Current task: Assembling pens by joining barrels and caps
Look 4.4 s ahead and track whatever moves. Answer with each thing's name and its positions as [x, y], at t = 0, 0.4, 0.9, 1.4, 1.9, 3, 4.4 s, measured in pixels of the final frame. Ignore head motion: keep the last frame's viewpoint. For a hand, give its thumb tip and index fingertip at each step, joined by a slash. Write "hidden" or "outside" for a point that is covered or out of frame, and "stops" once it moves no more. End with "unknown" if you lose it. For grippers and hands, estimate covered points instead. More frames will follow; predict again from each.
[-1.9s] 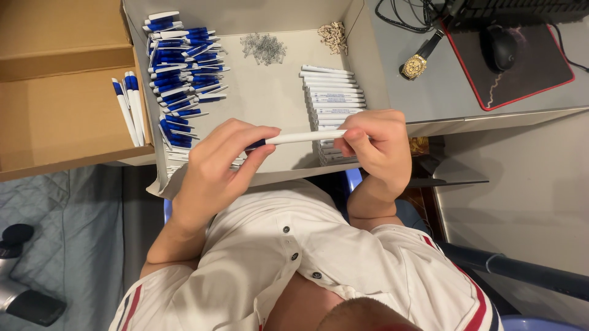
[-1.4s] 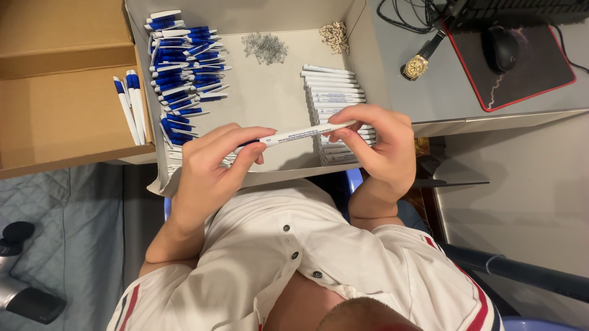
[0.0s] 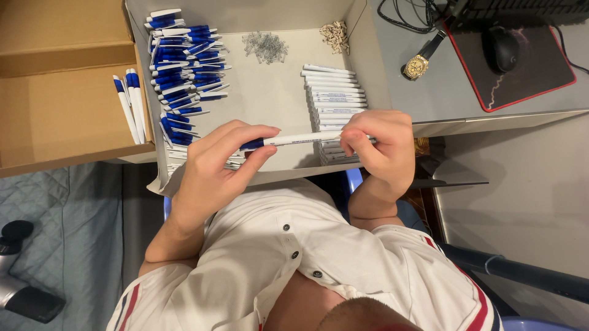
left hand: [273, 144]/[279, 133] [271, 142]/[275, 128] [260, 137]/[264, 126] [257, 133]/[257, 115] [257, 134]/[257, 117] [263, 141]/[262, 131] [253, 134]/[255, 125]
right hand: [345, 125]/[350, 153] [340, 129]/[340, 140] [336, 121]/[339, 118] [331, 118]/[333, 121] [330, 121]/[332, 120] [342, 126]/[339, 135] [339, 123]/[342, 122]

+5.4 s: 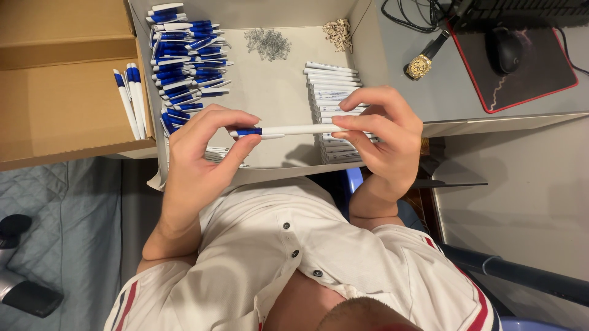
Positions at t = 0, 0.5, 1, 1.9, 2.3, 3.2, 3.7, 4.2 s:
white pen with blue cap: [296, 130] [297, 133] [299, 138] [298, 134] [296, 132] [294, 132] [271, 134] [55, 117]
left hand: [259, 133]/[257, 120] [261, 136]/[262, 126] [267, 140]/[267, 131] [254, 132]/[255, 123] [253, 129]/[255, 121] [257, 133]/[254, 122] [232, 139]/[215, 127] outside/[19, 98]
right hand: [332, 124]/[332, 122] [342, 129]/[336, 129] [356, 132]/[352, 150] [340, 119]/[341, 120] [336, 119]/[336, 124] [332, 125]/[330, 124] [334, 120]/[330, 125] [344, 123]/[336, 132]

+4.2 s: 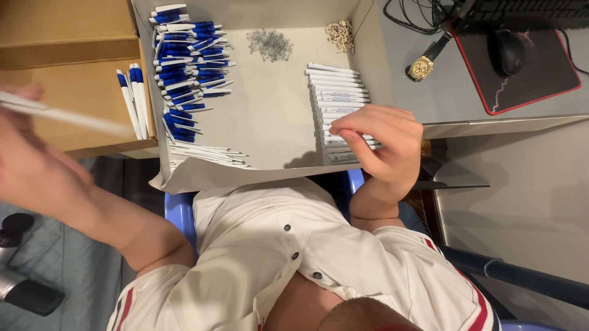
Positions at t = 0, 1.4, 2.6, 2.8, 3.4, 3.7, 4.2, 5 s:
white pen with blue cap: [57, 114] [114, 94] [120, 91] stops
left hand: [3, 109]/[22, 96] [114, 99]/[118, 78] [107, 81]/[90, 51] [131, 64]/[130, 49] [229, 139]/[232, 125] [224, 146]/[229, 133] [223, 151]/[224, 150] [227, 143]/[228, 149]
right hand: [344, 122]/[337, 132] [350, 119]/[327, 115] [357, 119]/[337, 118] [368, 115]/[349, 118] [329, 106]/[316, 111] [328, 109]/[315, 113] stops

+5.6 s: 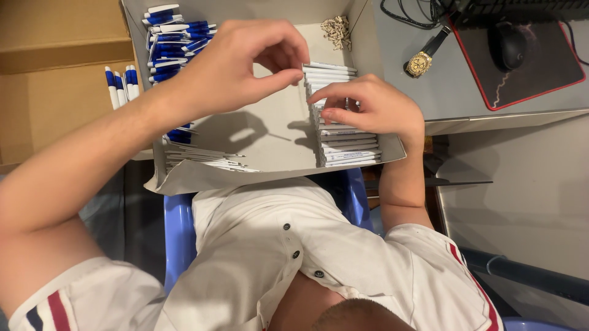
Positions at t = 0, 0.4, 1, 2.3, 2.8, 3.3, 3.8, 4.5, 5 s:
thin white ink refill: [298, 79] [306, 85] [311, 95] [309, 95] [309, 96] [309, 96] [309, 96] [314, 93] [312, 107]
left hand: [301, 75]/[300, 68] [311, 74]/[304, 65] [239, 46]/[240, 37] [233, 51]/[244, 41] [230, 50]/[244, 42] [229, 48]/[241, 42] [229, 42]/[244, 28] [250, 26]/[252, 24] [267, 107]/[276, 101]
right hand: [323, 112]/[311, 105] [322, 114]/[324, 119] [325, 116]/[323, 119] [324, 115]/[323, 120] [325, 116]/[324, 120] [324, 115]/[324, 120] [324, 116]/[324, 120] [328, 112]/[329, 117] [332, 119]/[334, 125]

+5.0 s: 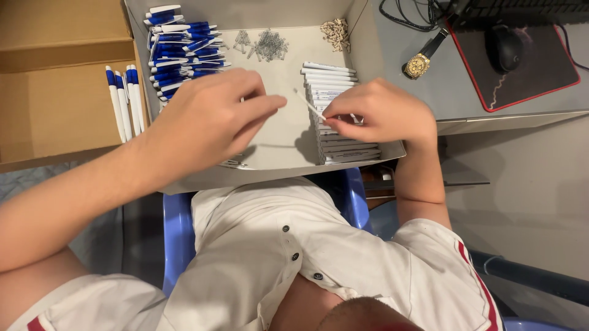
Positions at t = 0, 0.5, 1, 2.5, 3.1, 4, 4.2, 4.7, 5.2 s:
thin white ink refill: [312, 108] [305, 130] [303, 139] [230, 137] [202, 142] [261, 131] [272, 132] hidden hidden
small metal spring: hidden hidden hidden [237, 128] [225, 131] [279, 129] hidden hidden hidden
white pen barrel: hidden hidden hidden [326, 66] [321, 63] [294, 131] [295, 130] [295, 132] [296, 135]
left hand: [268, 107]/[277, 101] [278, 132]/[273, 127] [274, 137]/[278, 133] [238, 141]/[236, 140] [213, 136]/[213, 135] [259, 131]/[258, 126] [265, 131]/[263, 126] [284, 138]/[288, 123] [268, 133]/[259, 128]
right hand: [332, 119]/[333, 125] [327, 138]/[334, 140] [326, 141]/[331, 142] [325, 51]/[322, 54] [330, 55]/[328, 59] [302, 128]/[285, 119] [304, 128]/[286, 119] [299, 135]/[304, 126] [312, 46]/[317, 48]

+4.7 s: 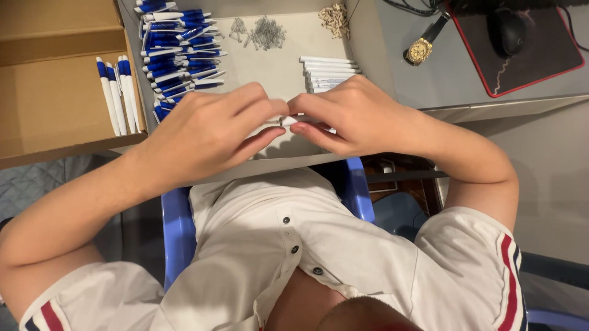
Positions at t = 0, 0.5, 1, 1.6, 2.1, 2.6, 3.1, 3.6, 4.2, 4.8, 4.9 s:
white pen barrel: [292, 120] [292, 124] [270, 142] [271, 165] [276, 172] [274, 135] [274, 115] [279, 113] [279, 113] [281, 117] [281, 118]
left hand: [280, 127]/[283, 111] [263, 122]/[253, 117] [256, 136]/[243, 139] [231, 153]/[257, 157] [233, 161]/[259, 164] [272, 136]/[258, 132] [268, 113]/[259, 108] [275, 118]/[272, 115] [277, 120]/[275, 118] [269, 118]/[267, 111] [258, 106]/[252, 99]
right hand: [296, 124]/[300, 115] [308, 32]/[312, 35] [327, 30]/[329, 29] [351, 30]/[343, 37] [350, 32]/[338, 34] [310, 47]/[314, 48] [291, 105]/[285, 102] [289, 108]/[289, 111] [285, 112]/[288, 115] [284, 108]/[288, 112] [287, 110]/[280, 107]

